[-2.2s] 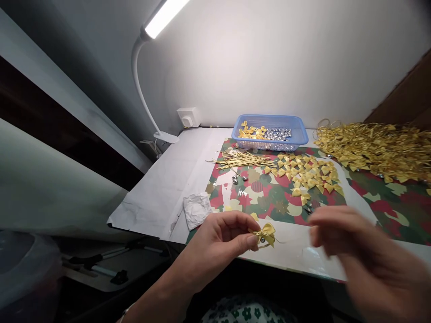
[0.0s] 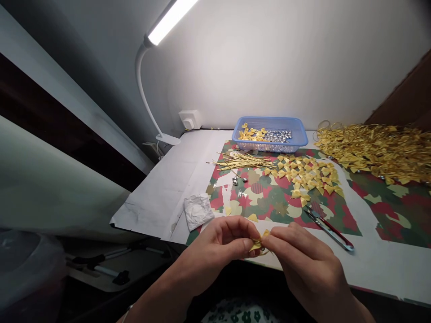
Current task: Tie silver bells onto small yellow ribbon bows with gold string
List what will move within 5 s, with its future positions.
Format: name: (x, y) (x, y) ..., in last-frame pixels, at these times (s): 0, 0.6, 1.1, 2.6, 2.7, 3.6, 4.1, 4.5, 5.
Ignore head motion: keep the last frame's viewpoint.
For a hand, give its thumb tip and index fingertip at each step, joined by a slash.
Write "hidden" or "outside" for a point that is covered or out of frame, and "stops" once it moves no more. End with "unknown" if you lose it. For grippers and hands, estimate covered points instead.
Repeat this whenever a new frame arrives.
yellow ribbon bow with silver bell: (261, 242) (264, 241) (263, 240) (268, 232) (268, 231) (262, 234) (264, 233) (262, 226) (260, 222)
left hand: (261, 244)/(262, 242) (257, 246)/(269, 248) (265, 240)/(265, 242) (273, 238)/(268, 249) (273, 244)/(268, 251) (261, 229)/(260, 243) (262, 229)/(262, 240) (261, 230)/(263, 241) (253, 224)/(254, 234)
right hand: (280, 246)/(259, 241) (272, 245)/(270, 249) (274, 241)/(269, 251) unknown

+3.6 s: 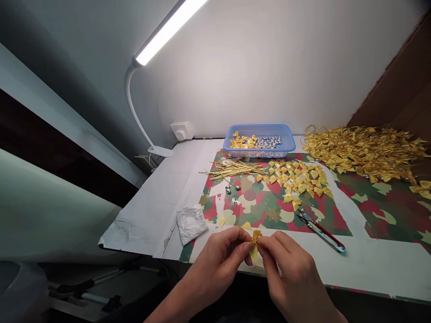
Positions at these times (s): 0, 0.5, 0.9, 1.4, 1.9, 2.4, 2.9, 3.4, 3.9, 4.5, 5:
yellow ribbon bow with silver bell: (256, 244) (257, 243) (255, 236) (254, 231) (252, 230) (254, 235) (250, 228) (252, 245) (252, 247) (251, 241) (256, 237)
length of gold string: hidden hidden hidden hidden (266, 227) (255, 247) (261, 222) (244, 232) hidden hidden hidden
left hand: (254, 239)/(254, 254) (255, 238)/(256, 251) (255, 240)/(258, 251) (248, 234)/(248, 244) (241, 227)/(240, 238) (249, 225)/(244, 239) (249, 238)/(243, 255) (244, 216)/(237, 227) (254, 253)/(250, 253) (250, 242)/(252, 249) (255, 240)/(251, 249)
right hand: (268, 247)/(256, 252) (269, 247)/(257, 253) (260, 243)/(253, 240) (266, 232)/(260, 236) (283, 208)/(281, 215) (263, 223)/(258, 228) (260, 226)/(258, 234) (258, 238)/(257, 250) (265, 239)/(257, 237) (280, 253)/(252, 223) (291, 248)/(268, 220)

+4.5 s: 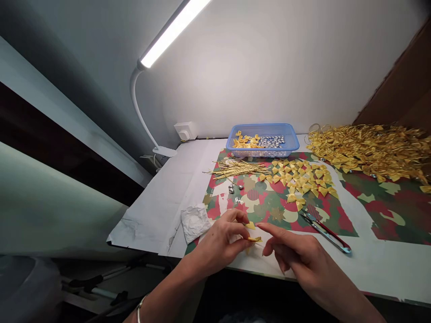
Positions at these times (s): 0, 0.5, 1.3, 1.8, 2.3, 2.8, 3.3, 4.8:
yellow ribbon bow with silver bell: (254, 240) (258, 236) (258, 246) (248, 244) (249, 236) (268, 246) (265, 243) (252, 239)
red-handled thread snips: (325, 231) (325, 231) (325, 231) (325, 231) (325, 231) (321, 222) (312, 233) (271, 250)
length of gold string: hidden hidden hidden (281, 242) (275, 234) (296, 240) (283, 240) hidden
left hand: (253, 241)/(255, 248) (258, 239)/(253, 248) (261, 247)/(251, 240) (245, 248)/(241, 239) (254, 237)/(243, 235) (267, 241)/(270, 237) (272, 248)/(271, 237) (256, 245)/(256, 232)
right hand: (283, 252)/(255, 222) (295, 248)/(271, 219) (303, 250)/(273, 216) (338, 237)/(321, 208) (354, 239)/(338, 216) (324, 225)/(327, 224) (318, 235)/(310, 245) (279, 258)/(270, 251)

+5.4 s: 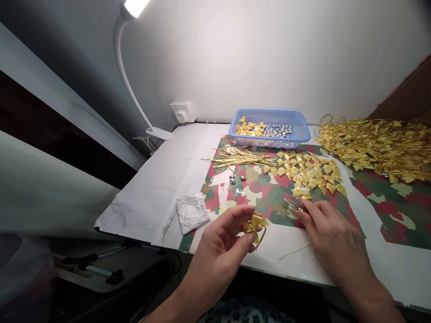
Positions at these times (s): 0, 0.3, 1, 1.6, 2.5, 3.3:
yellow ribbon bow with silver bell: (256, 227) (273, 229) (272, 237) (264, 243) (259, 243) (381, 189)
left hand: (260, 231)/(259, 210) (281, 237)/(279, 212) (272, 240)/(283, 243) (258, 243)/(267, 253) (272, 253)/(265, 228) (288, 209)/(298, 213)
right hand: (300, 210)/(300, 201) (298, 222)/(290, 214) (291, 252)/(287, 263) (295, 252)/(273, 257) (281, 239)/(275, 231) outside

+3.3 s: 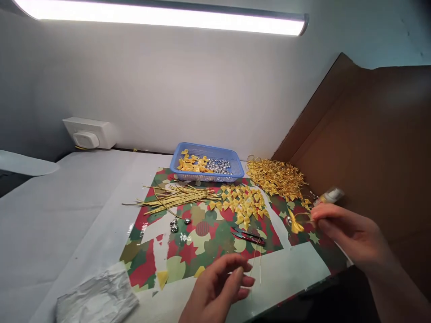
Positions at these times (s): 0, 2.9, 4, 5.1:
length of gold string: (261, 263) (256, 267) (274, 226) (264, 269)
right hand: (317, 220)/(312, 222) (270, 245)/(268, 254) (301, 218)/(295, 215) (300, 223)/(297, 233)

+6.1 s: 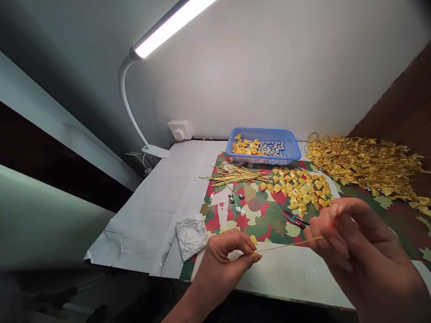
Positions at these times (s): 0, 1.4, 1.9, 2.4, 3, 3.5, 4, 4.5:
length of gold string: (286, 246) (275, 250) (278, 254) (274, 249) (272, 256) (269, 251) (271, 242) (334, 235)
left hand: (260, 254)/(251, 266) (246, 290)/(261, 298) unknown
right hand: (337, 213)/(331, 220) (283, 247)/(287, 272) (288, 255)/(293, 281) (284, 247)/(288, 271) (278, 247)/(279, 266) (280, 246)/(283, 265) (289, 240)/(290, 257) (367, 215)/(359, 226)

